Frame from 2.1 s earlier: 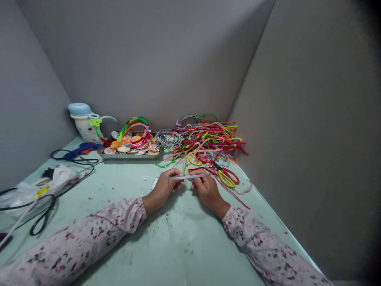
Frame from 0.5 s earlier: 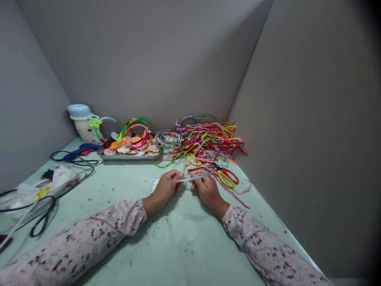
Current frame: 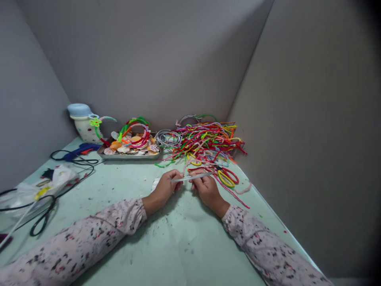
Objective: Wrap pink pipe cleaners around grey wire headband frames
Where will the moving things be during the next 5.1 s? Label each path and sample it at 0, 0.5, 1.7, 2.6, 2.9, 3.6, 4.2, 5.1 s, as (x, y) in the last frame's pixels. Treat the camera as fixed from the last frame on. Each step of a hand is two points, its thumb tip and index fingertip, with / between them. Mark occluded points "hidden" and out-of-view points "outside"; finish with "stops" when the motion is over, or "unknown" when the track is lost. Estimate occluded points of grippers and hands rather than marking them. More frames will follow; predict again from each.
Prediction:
grey wire headband frame: (192, 178) (198, 189) (198, 197) (197, 193) (197, 192) (197, 193) (199, 193) (199, 190)
pale pink pipe cleaner: (185, 165) (186, 168) (189, 173) (189, 171) (189, 171) (190, 173) (191, 174) (190, 177)
left hand: (185, 175)/(182, 183) (186, 176)/(184, 175) (186, 175)/(186, 173) (186, 175)/(188, 173) (186, 176)/(188, 174) (185, 176)/(188, 176) (186, 176)/(188, 178) (186, 177)/(188, 180)

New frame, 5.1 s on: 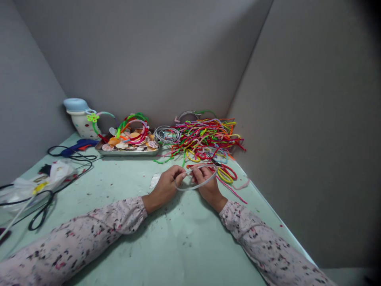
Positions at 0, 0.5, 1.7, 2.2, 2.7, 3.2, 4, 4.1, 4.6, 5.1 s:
grey wire headband frame: (197, 187) (197, 180) (191, 168) (192, 169) (172, 147) (168, 151) (188, 155) (188, 155) (189, 155) (193, 158)
pale pink pipe cleaner: (189, 174) (189, 176) (188, 177) (191, 181) (206, 194) (212, 203) (211, 221) (217, 223) (212, 228) (198, 228)
left hand: (185, 174)/(186, 177) (185, 175)/(186, 178) (184, 173)/(184, 180) (182, 171)/(182, 176) (176, 164)/(175, 172) (179, 166)/(178, 172) (189, 176)/(185, 183) stops
right hand: (195, 168)/(191, 171) (194, 168)/(191, 172) (193, 168)/(191, 173) (192, 168)/(188, 173) (195, 172)/(188, 178) (198, 171)/(194, 170) (191, 171)/(191, 178) stops

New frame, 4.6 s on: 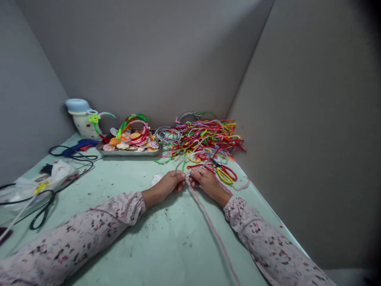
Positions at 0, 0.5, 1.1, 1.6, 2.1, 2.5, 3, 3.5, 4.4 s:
grey wire headband frame: (189, 154) (194, 158) (193, 159) (196, 159) (196, 160) (199, 174) (195, 165) (195, 167) (195, 172)
pale pink pipe cleaner: (213, 227) (199, 228) (214, 228) (203, 224) (204, 224) (207, 223) (206, 226) (211, 227) (223, 188)
left hand: (188, 175)/(185, 182) (188, 174)/(185, 184) (187, 173)/(185, 181) (188, 174)/(185, 182) (188, 173)/(186, 181) (187, 179)/(186, 177) (185, 174)/(185, 174) stops

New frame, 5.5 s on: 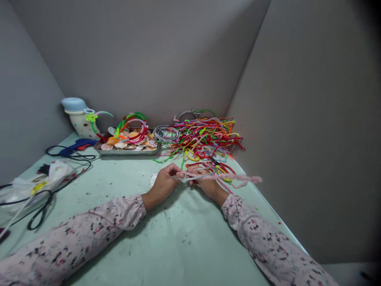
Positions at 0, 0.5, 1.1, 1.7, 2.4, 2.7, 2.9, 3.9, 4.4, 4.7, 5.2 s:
grey wire headband frame: (194, 179) (194, 182) (195, 185) (194, 180) (195, 183) (194, 179) (195, 173) (196, 174) (196, 175) (196, 168) (195, 170)
pale pink pipe cleaner: (220, 177) (224, 184) (228, 195) (224, 195) (225, 198) (220, 187) (220, 174) (205, 163) (199, 158) (195, 155) (197, 140)

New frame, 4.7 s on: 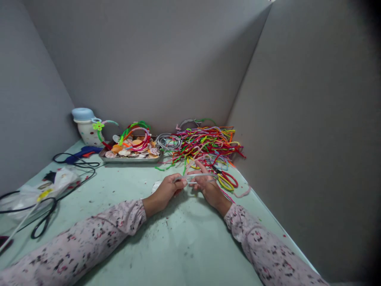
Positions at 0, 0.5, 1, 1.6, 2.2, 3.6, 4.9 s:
grey wire headband frame: (198, 176) (197, 178) (194, 181) (192, 186) (197, 176) (196, 179) (195, 182)
pale pink pipe cleaner: (197, 162) (198, 148) (196, 147) (197, 155) (199, 149) (200, 155) (198, 158)
left hand: (187, 182)/(184, 187) (186, 181)/(183, 183) (185, 179)/(183, 183) (184, 179)/(182, 186) (186, 180)/(184, 177) (187, 181)/(187, 178) (187, 180)/(188, 179)
right hand: (195, 177)/(194, 163) (192, 178)/(191, 186) (191, 179)/(190, 184) (190, 180)/(189, 186) (193, 177)/(193, 184) (194, 176)/(194, 183) (194, 176)/(193, 181)

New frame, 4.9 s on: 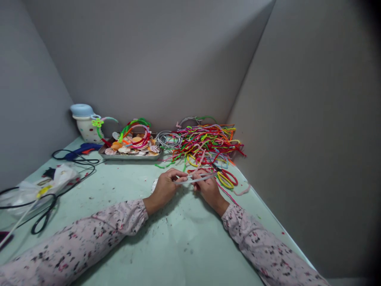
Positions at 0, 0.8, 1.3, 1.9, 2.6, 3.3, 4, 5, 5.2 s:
grey wire headband frame: (195, 180) (196, 188) (196, 178) (196, 177) (178, 152) (181, 156) (184, 157) stops
pale pink pipe cleaner: (198, 156) (197, 160) (200, 161) (201, 163) (199, 170) (218, 202) (221, 204) (219, 210) (221, 210)
left hand: (187, 178)/(188, 177) (186, 178)/(187, 177) (186, 178)/(186, 178) (186, 178)/(186, 179) (179, 170)/(179, 172) (186, 176)/(185, 179) (188, 178)/(185, 185) (189, 181)/(186, 190) (189, 180)/(187, 187)
right hand: (194, 174)/(193, 179) (194, 174)/(194, 180) (195, 174)/(193, 179) (197, 172)/(194, 179) (188, 181)/(184, 184) (194, 174)/(191, 171) (195, 171)/(193, 175) stops

